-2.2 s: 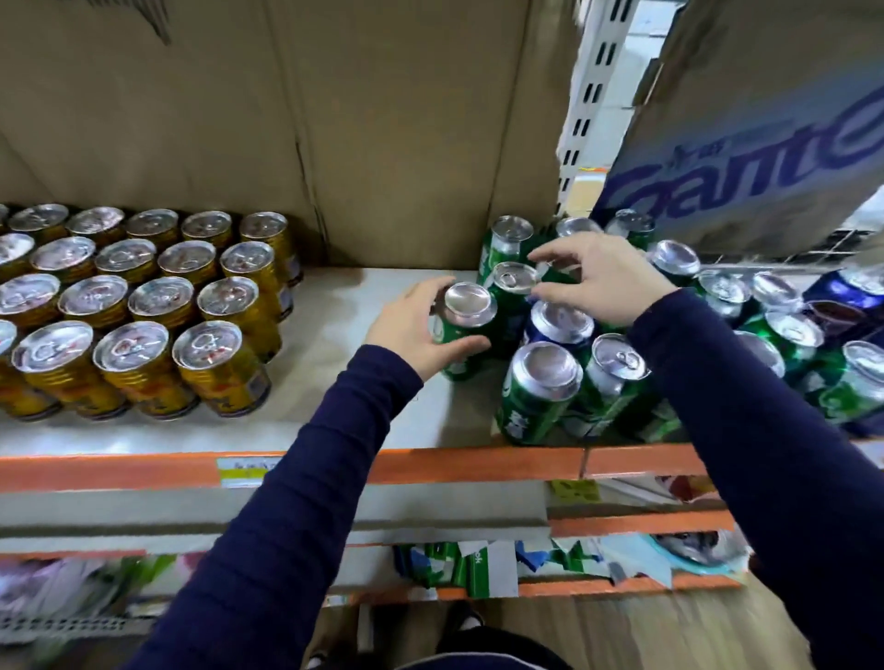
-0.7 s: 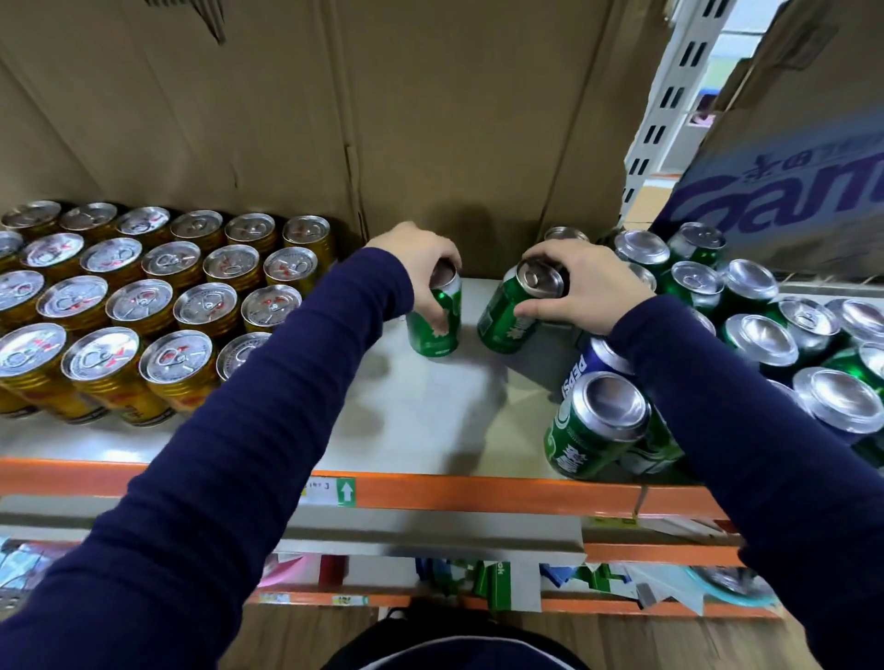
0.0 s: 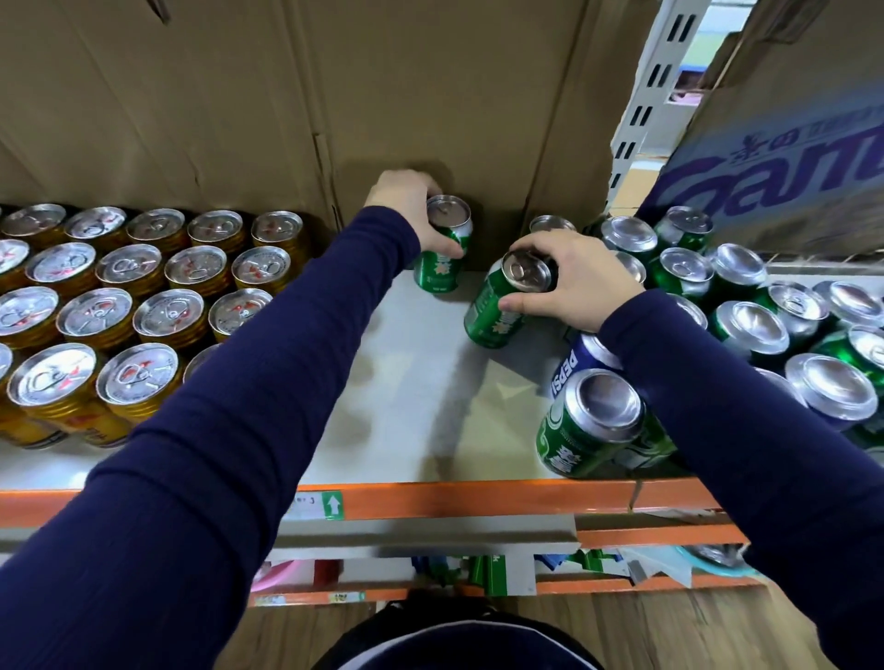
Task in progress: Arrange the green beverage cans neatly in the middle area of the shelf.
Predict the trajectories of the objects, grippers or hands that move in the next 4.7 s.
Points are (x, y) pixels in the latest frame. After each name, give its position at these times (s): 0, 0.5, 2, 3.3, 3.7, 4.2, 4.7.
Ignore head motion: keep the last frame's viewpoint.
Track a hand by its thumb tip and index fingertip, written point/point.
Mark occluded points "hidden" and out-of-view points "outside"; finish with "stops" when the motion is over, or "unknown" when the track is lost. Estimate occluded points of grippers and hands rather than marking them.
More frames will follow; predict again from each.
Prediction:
green Sprite can: (504, 298) (498, 300) (491, 246) stops
green Sprite can: (550, 227) (550, 227) (543, 265) (550, 248) stops
blue Pepsi can: (584, 359) (584, 359) (584, 359) (589, 323) (770, 258) outside outside
left hand: (466, 253)/(433, 200) (454, 255)/(425, 202) (435, 377)/(427, 364) (642, 317)/(604, 282) outside/(815, 204) outside outside
right hand: (498, 304)/(508, 251) (500, 312)/(502, 251) (554, 263)/(555, 236) (679, 333)/(668, 307) (817, 313)/(833, 245) outside outside

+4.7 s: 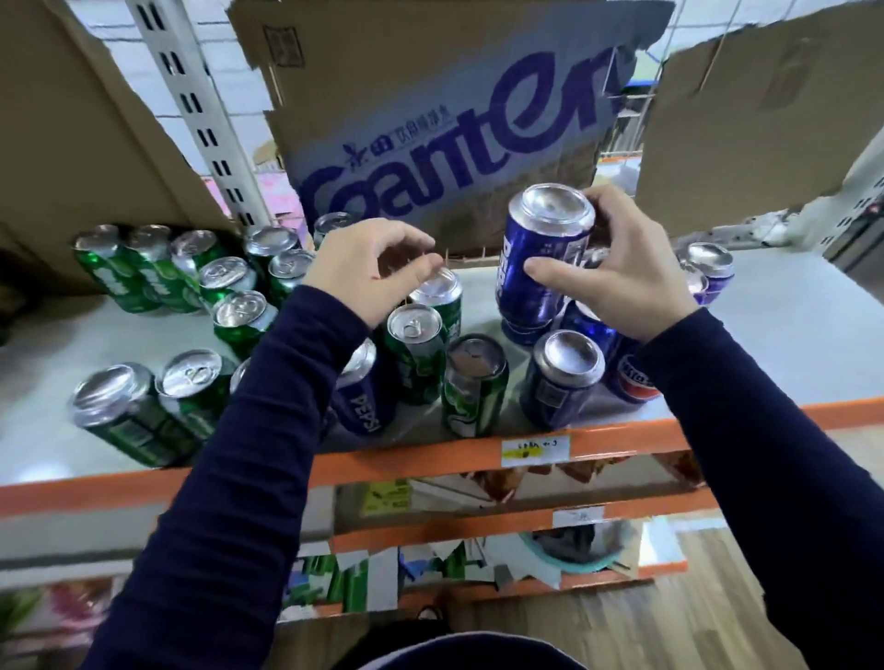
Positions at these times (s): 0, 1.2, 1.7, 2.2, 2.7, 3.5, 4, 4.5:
blue Pepsi can: (541, 257) (641, 184) (667, 181) (628, 256) hidden hidden hidden hidden
blue Pepsi can: (359, 388) (531, 198) (574, 222) (567, 249) (581, 242) hidden hidden hidden
green Sprite can: (134, 414) (134, 414) (134, 414) (134, 414) (134, 414) (130, 420) (111, 385) (79, 365)
green Sprite can: (203, 394) (203, 394) (203, 394) (203, 394) (203, 394) (202, 408) (178, 384) (124, 349)
left hand: (442, 260)/(431, 249) (566, 185)/(535, 149) (594, 225)/(574, 188) (579, 248)/(564, 218) (514, 209)/(498, 203) (83, 419)/(62, 373) (100, 391)/(69, 344) (67, 405)/(48, 347)
right hand: (527, 263)/(559, 215) (636, 188)/(658, 142) (663, 186)/(676, 132) (628, 229)/(620, 223) (570, 211)/(554, 195) (158, 418)/(157, 362) (126, 401)/(130, 328) (75, 359)/(90, 287)

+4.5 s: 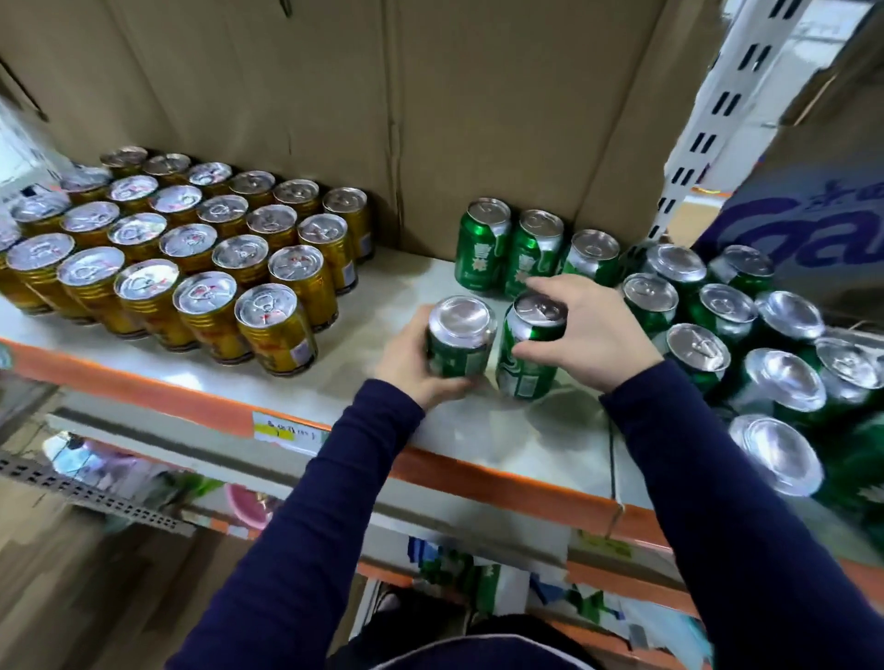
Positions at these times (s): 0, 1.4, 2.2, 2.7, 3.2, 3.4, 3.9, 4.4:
green Sprite can: (460, 341) (462, 274) (477, 268) stops
green Sprite can: (530, 345) (531, 350) (529, 349) (524, 326) (527, 290) (529, 291) (542, 283) (542, 283)
green Sprite can: (693, 358) (693, 358) (693, 358) (693, 358) (693, 358) (693, 358) (693, 358) (669, 380)
green Sprite can: (771, 457) (771, 457) (771, 457) (771, 457) (771, 457) (771, 457) (771, 457) (752, 474)
left hand: (483, 391)/(459, 321) (480, 286)/(473, 227) (455, 321)/(446, 277) (435, 368)/(428, 352) (436, 364)/(428, 347) (436, 364)/(431, 350) (626, 394)/(619, 354) (703, 383)/(647, 329)
right hand: (511, 350)/(524, 275) (516, 364)/(541, 284) (504, 342)/(548, 303) (499, 318)/(548, 286) (524, 303)/(551, 254) (527, 305)/(555, 257) (766, 430)/(788, 389) (729, 482)/(774, 423)

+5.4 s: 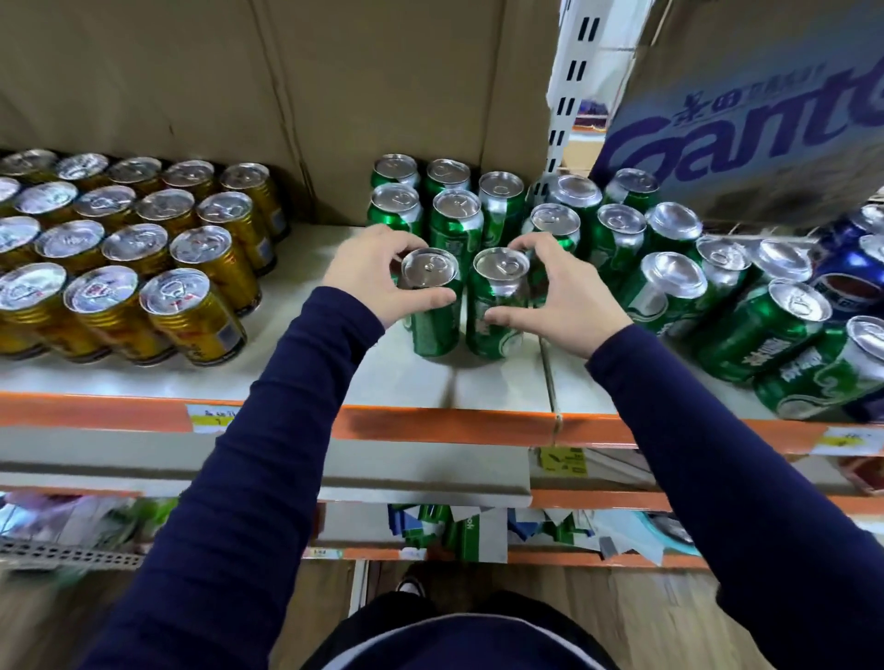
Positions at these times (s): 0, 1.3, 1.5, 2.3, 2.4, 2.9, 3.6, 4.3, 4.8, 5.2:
green Sprite can: (500, 207) (500, 207) (500, 207) (500, 207) (500, 207) (500, 207) (505, 216) (503, 202) (500, 205) (501, 178)
green Sprite can: (432, 301) (391, 270) (386, 270) (379, 270) (380, 270) (428, 258) stops
green Sprite can: (497, 303) (497, 304) (495, 303) (435, 275) (435, 275) (475, 246) stops
green Sprite can: (551, 235) (551, 235) (551, 235) (551, 235) (551, 235) (543, 252) (568, 283) (566, 280) (564, 280) (514, 236)
left hand: (449, 295)/(426, 250) (413, 279)/(384, 222) (404, 279)/(375, 223) (399, 273)/(376, 223) (400, 273)/(374, 223) (477, 177)/(469, 153) (538, 196)/(478, 177) (529, 197)/(481, 171) (521, 194)/(483, 170) (444, 198)/(430, 193)
right hand: (484, 315)/(508, 249) (485, 297)/(513, 255) (480, 311)/(505, 251) (434, 283)/(463, 224) (434, 285)/(462, 225) (529, 253)/(543, 201) (558, 301)/(553, 245) (551, 299)/(545, 241) (549, 275)/(554, 238) (500, 238)/(533, 218)

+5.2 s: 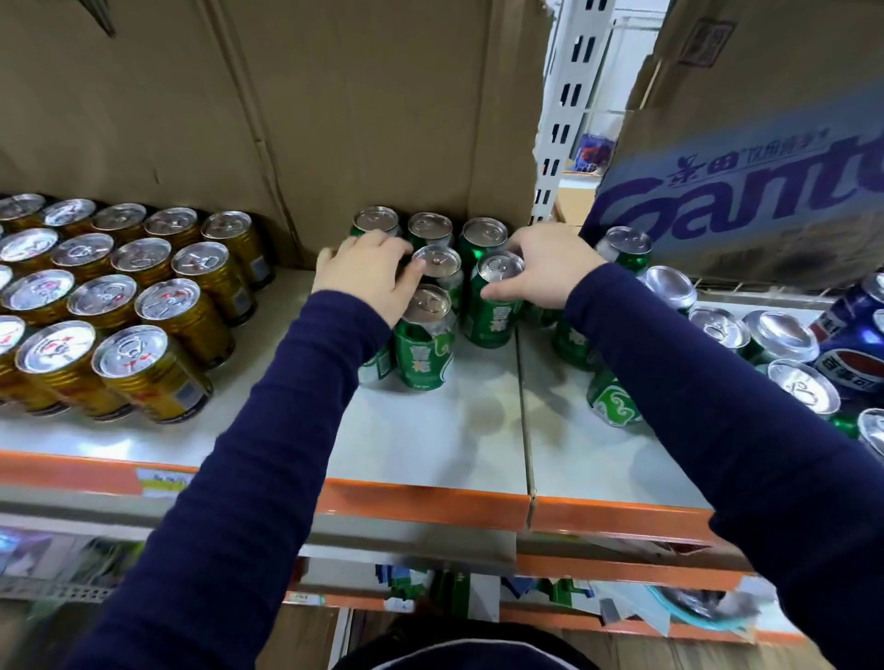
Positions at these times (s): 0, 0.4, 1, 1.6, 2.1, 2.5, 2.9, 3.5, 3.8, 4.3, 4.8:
green Sprite can: (558, 260) (558, 260) (558, 260) (558, 260) (559, 276) (569, 236) (536, 358) (496, 411) (436, 392) (413, 397) (411, 400)
green Sprite can: (616, 397) (616, 397) (616, 397) (616, 397) (654, 377) (656, 375) (650, 383) (584, 364) (566, 400) (535, 397) (516, 388)
left hand: (418, 260)/(407, 251) (407, 283)/(395, 257) (407, 280)/(394, 257) (530, 289)/(521, 256) (545, 277)/(558, 238) (591, 249)/(569, 183) (572, 368)/(562, 325) (477, 457)/(480, 373) (462, 423)/(444, 344) (436, 429)/(420, 350) (428, 436)/(421, 356)
right hand: (478, 301)/(516, 279) (470, 295)/(504, 259) (458, 295)/(495, 257) (610, 312)/(618, 288) (625, 378)/(634, 312) (624, 372)/(631, 312) (635, 402)/(612, 332) (585, 379)/(596, 320) (577, 438)/(583, 372) (558, 384)/(565, 402) (485, 379)/(506, 317)

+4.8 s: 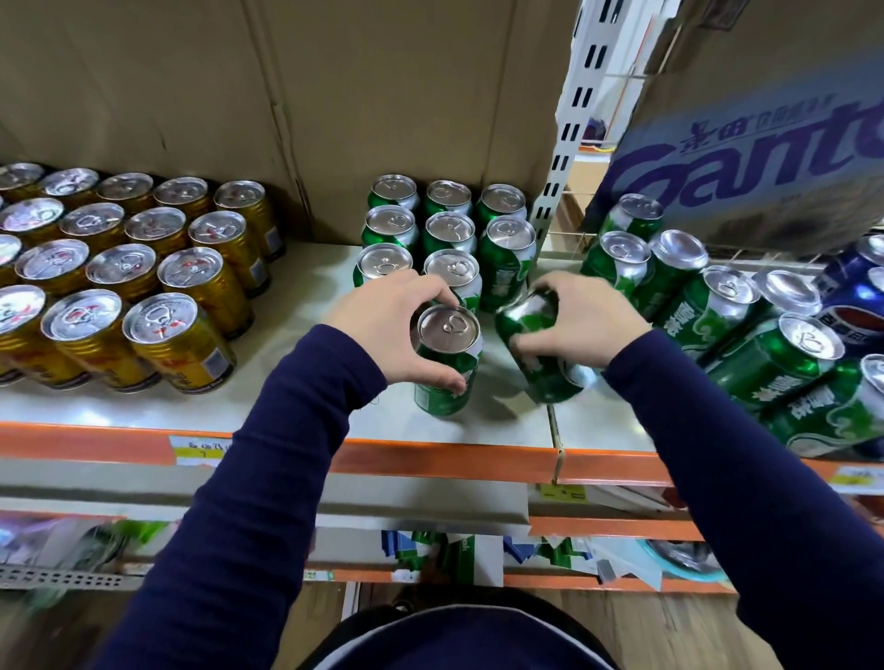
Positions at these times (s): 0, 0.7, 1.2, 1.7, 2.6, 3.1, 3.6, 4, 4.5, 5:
green Sprite can: (446, 359) (444, 362) (444, 363) (382, 359) (371, 347) (371, 344) (371, 344) (371, 344) hidden hidden
green Sprite can: (544, 347) (512, 310) (510, 300) stops
green Sprite can: (615, 264) (615, 264) (615, 264) (615, 264) (615, 264) (612, 282) (595, 284) (542, 350) (436, 362) (440, 345)
green Sprite can: (707, 311) (707, 311) (707, 311) (707, 311) (707, 311) (687, 313) (664, 312) (607, 351) (547, 354) (553, 345)
left hand: (468, 390)/(455, 316) (466, 382)/(445, 312) (474, 385)/(445, 310) (417, 362)/(355, 320) (393, 342)/(367, 277) (636, 270)/(624, 224) (647, 288)/(610, 252) (599, 359)/(545, 315) (486, 372)/(434, 319) (491, 353)/(435, 308)
right hand: (513, 340)/(529, 281) (498, 329)/(519, 253) (498, 320)/(518, 245) (516, 386)/(530, 359) (523, 391)/(520, 374) (712, 302)/(751, 270) (692, 315)/(733, 294) (656, 379)/(640, 307) (557, 390)/(553, 310) (552, 387)/(584, 305)

